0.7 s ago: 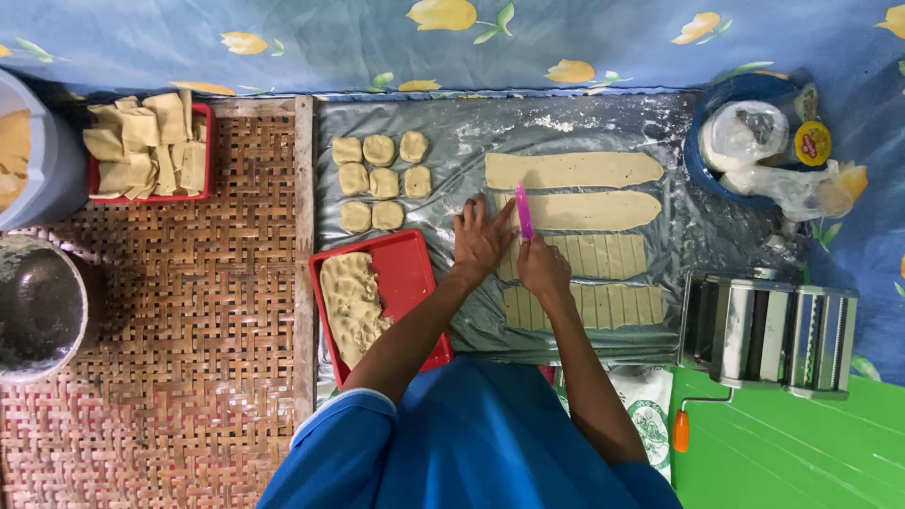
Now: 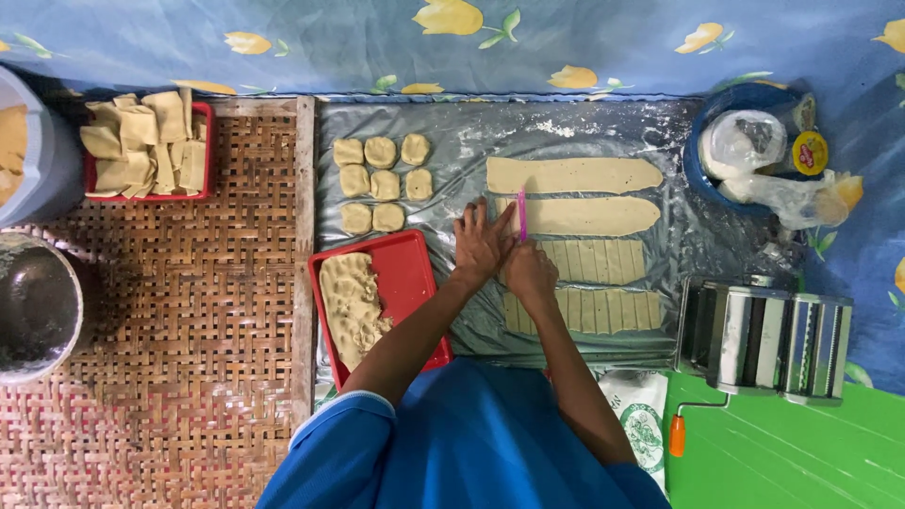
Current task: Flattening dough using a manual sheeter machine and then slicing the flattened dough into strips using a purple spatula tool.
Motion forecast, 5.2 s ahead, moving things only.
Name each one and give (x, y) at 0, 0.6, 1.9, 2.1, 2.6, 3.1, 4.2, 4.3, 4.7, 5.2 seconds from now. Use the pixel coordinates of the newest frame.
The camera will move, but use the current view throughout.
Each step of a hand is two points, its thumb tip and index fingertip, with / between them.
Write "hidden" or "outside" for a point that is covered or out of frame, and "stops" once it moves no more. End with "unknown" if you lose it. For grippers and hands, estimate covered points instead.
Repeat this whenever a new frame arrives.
purple plastic spatula: (522, 221) (529, 252) (537, 219) (537, 220) (536, 230) (544, 252) (541, 220) (539, 221) (542, 236) (550, 251)
left hand: (513, 235)/(512, 203) (518, 234)/(514, 201) (532, 241)/(524, 204) (532, 241)/(525, 204) (528, 241)/(526, 203) (527, 238)/(521, 200) (536, 246)/(532, 206) (535, 244)/(532, 206) (531, 238)/(532, 206) (529, 237)/(529, 205)
right hand: (511, 251)/(524, 252) (523, 283)/(533, 290) (538, 243)/(542, 248) (539, 244)/(542, 248) (535, 252)/(540, 255) (543, 276)/(548, 283) (541, 247)/(544, 252) (526, 255)/(536, 256) (537, 268)/(542, 273) (544, 285)/(548, 287)

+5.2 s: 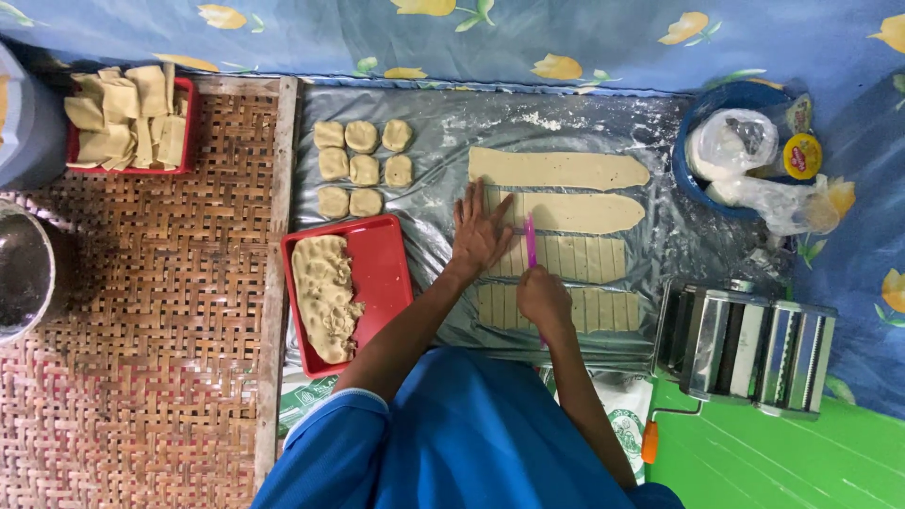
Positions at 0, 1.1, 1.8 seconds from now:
purple plastic spatula: (530, 245) (534, 217) (537, 238)
right hand: (522, 279)/(527, 282) (533, 242)/(539, 251) (534, 261)/(539, 272)

